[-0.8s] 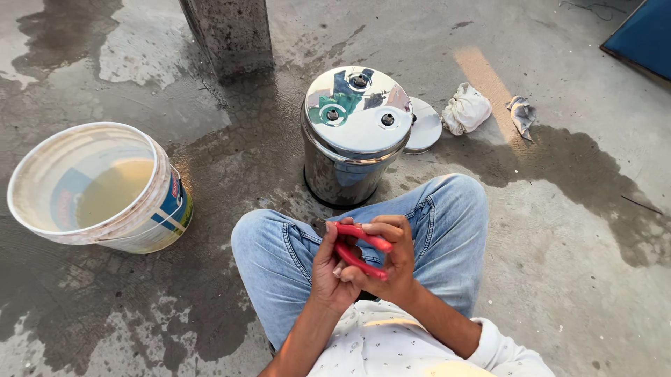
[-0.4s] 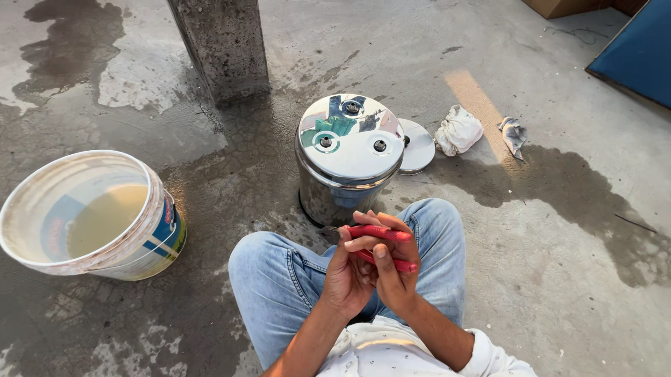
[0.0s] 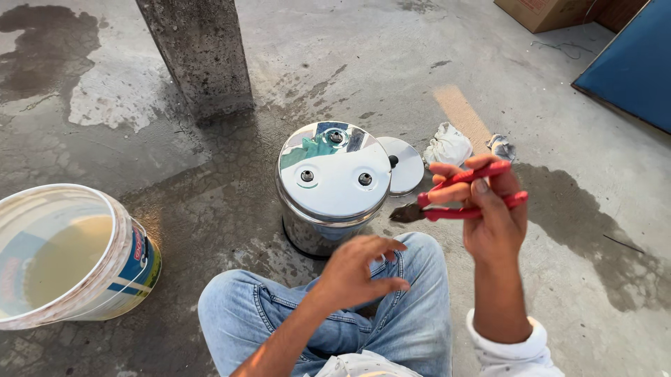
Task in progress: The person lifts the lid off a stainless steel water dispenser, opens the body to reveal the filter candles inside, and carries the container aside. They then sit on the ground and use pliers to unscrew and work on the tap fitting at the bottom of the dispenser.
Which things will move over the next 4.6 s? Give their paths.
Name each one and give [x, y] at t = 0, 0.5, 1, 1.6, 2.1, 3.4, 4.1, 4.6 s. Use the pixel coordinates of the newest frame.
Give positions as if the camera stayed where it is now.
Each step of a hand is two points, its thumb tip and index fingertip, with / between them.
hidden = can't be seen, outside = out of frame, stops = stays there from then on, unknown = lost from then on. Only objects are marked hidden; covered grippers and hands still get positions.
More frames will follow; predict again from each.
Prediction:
red-handled pliers: [453, 201] [408, 139] [395, 143] [392, 143] [389, 145] [379, 148] [379, 153] [378, 155]
left hand: [404, 270]/[401, 246] [341, 183]/[353, 159] [349, 193]/[365, 164] [353, 190]/[366, 161] [353, 193]/[367, 161] [373, 106]/[382, 87] [384, 112]/[393, 95] [377, 110]/[386, 110]
right hand: [474, 186]/[464, 163] [428, 139]/[405, 98] [417, 148]/[385, 113] [412, 147]/[376, 105] [413, 155]/[372, 107] [391, 137]/[368, 117] [415, 135]/[412, 132] [410, 137]/[405, 132]

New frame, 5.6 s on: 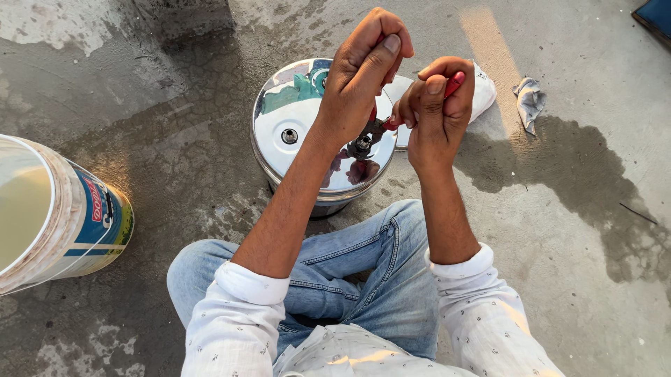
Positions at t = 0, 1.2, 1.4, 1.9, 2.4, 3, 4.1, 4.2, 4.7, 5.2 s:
red-handled pliers: [388, 119] [445, 77] [396, 108] [383, 116] [385, 107] [384, 115] [382, 108] [380, 110] [378, 97] [382, 109]
left hand: [390, 40]/[403, 53] [436, 86]/[392, 19] [406, 72]/[396, 33] [380, 22]/[364, 67] [373, 21]/[379, 64] [377, 37]/[381, 28] [374, 204]/[341, 119] [373, 205]/[342, 121] [372, 202]/[346, 122] [373, 199]/[345, 119]
right hand: [440, 79]/[427, 80] [469, 85]/[425, 90] [470, 82]/[416, 99] [473, 44]/[432, 78] [476, 26]/[440, 53] [442, 72]/[372, 13] [416, 99]/[377, 48] [419, 103]/[378, 59] [426, 82]/[379, 61] [400, 98]/[367, 59]

